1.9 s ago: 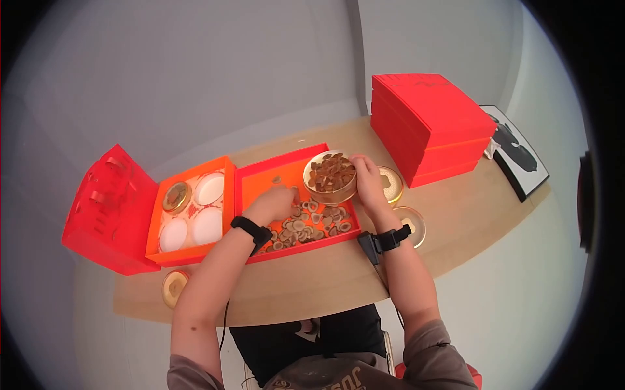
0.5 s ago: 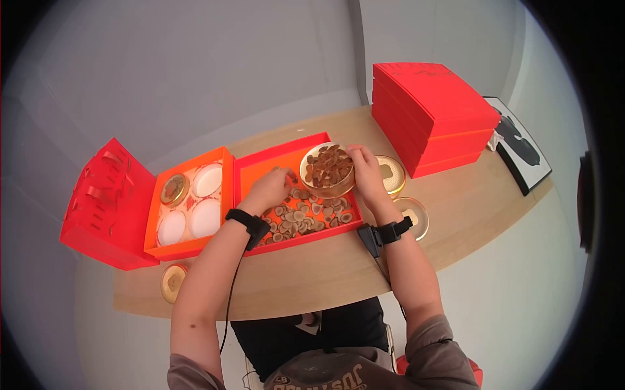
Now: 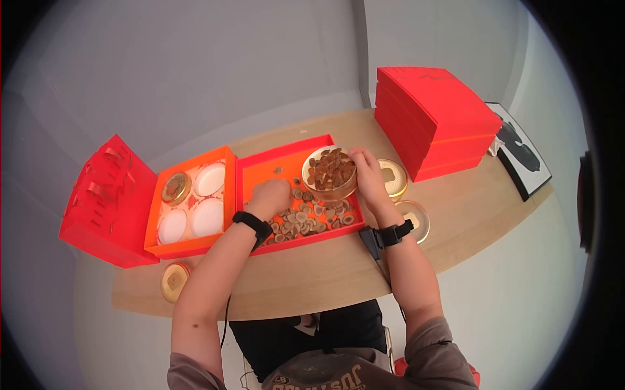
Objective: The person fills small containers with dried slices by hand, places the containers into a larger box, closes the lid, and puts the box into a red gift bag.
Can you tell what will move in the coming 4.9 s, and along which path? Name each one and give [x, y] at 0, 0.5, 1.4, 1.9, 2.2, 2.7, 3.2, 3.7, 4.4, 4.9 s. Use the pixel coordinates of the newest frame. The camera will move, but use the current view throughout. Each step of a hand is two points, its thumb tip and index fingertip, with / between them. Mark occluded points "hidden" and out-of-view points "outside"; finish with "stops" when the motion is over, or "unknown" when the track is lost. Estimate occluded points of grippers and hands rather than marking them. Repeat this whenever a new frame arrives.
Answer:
left hand: [288, 201]/[284, 198] [285, 158]/[287, 159] [261, 210]/[261, 202] [279, 203]/[274, 197] [268, 200]/[265, 195] [261, 200]/[262, 198] [275, 171]/[275, 170] [265, 186]/[263, 184] [259, 212]/[256, 208] [266, 181]/[263, 182]

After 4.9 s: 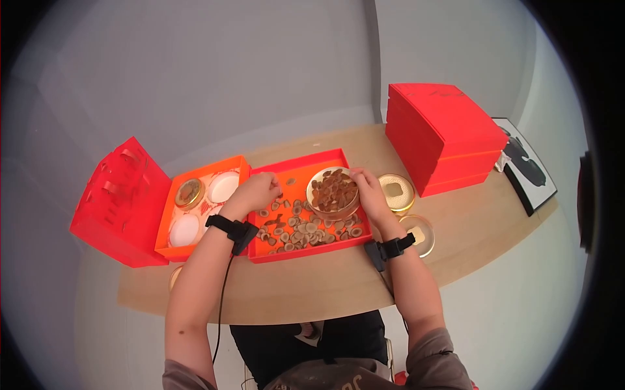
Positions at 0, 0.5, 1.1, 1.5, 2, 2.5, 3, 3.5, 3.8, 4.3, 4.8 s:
round gold-rimmed open container of dried slices: [333, 193] [333, 193] [332, 193] [332, 194] [333, 193] [333, 194] [329, 195] [262, 187] [248, 194] [240, 195] [237, 195]
left hand: [279, 191]/[276, 192] [312, 180]/[305, 183] [266, 217]/[266, 216] [269, 221]/[267, 218] [293, 194]/[289, 193] [297, 178]/[297, 176] [303, 198]/[316, 199] [236, 197]/[249, 191] [224, 203]/[240, 195] [215, 204]/[232, 190] [214, 203]/[229, 190]
right hand: [352, 172]/[347, 175] [352, 172]/[346, 174] [353, 172]/[345, 173] [351, 174]/[346, 174] [351, 173]/[346, 174] [353, 173]/[347, 174] [352, 172]/[342, 175] [343, 181]/[337, 179] [306, 203]/[303, 200] [277, 233]/[272, 225] [273, 231]/[272, 226]

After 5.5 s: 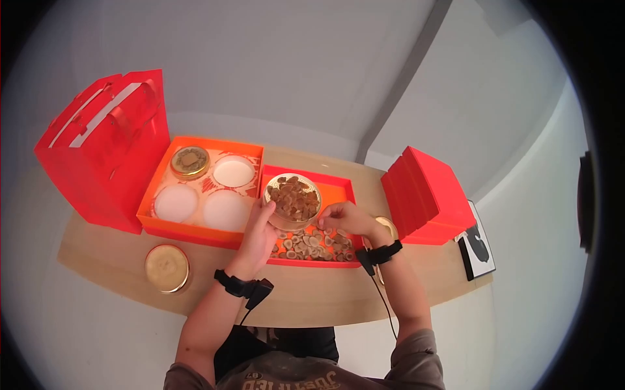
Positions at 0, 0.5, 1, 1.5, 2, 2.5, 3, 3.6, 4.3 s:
round gold-rimmed open container of dried slices: [292, 201] [300, 207] [283, 194] [284, 193] [289, 198] [300, 209] [309, 215] stops
left hand: [271, 201]/[277, 193] [281, 208]/[287, 198] [260, 197]/[273, 184] [254, 197]/[269, 188] [264, 200]/[274, 186] [282, 211]/[288, 204] [296, 226]/[293, 210] stops
right hand: [322, 223]/[320, 225] [325, 196]/[319, 196] [310, 212]/[306, 210] [279, 213]/[280, 209] [300, 198]/[300, 193] [331, 191]/[328, 188] [332, 218]/[323, 213] [332, 220]/[325, 212] [328, 222]/[323, 214]

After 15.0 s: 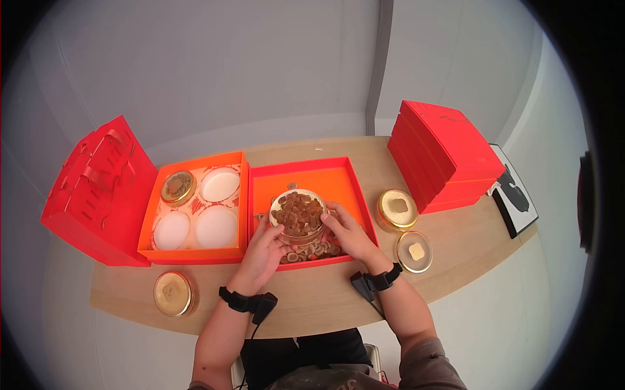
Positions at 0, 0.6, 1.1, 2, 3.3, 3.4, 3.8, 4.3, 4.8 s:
round gold-rimmed open container of dried slices: [298, 215] [320, 202] [328, 197] [324, 202] stops
left hand: [280, 225]/[280, 209] [280, 221]/[283, 210] [279, 234]/[275, 230] [282, 216]/[276, 211] [283, 248]/[280, 240] [284, 248]/[281, 239] [283, 248]/[280, 241] [303, 231]/[304, 226] [282, 199]/[281, 194]
right hand: [323, 215]/[319, 207] [345, 199]/[337, 194] [354, 195]/[347, 190] [350, 196]/[345, 194] stops

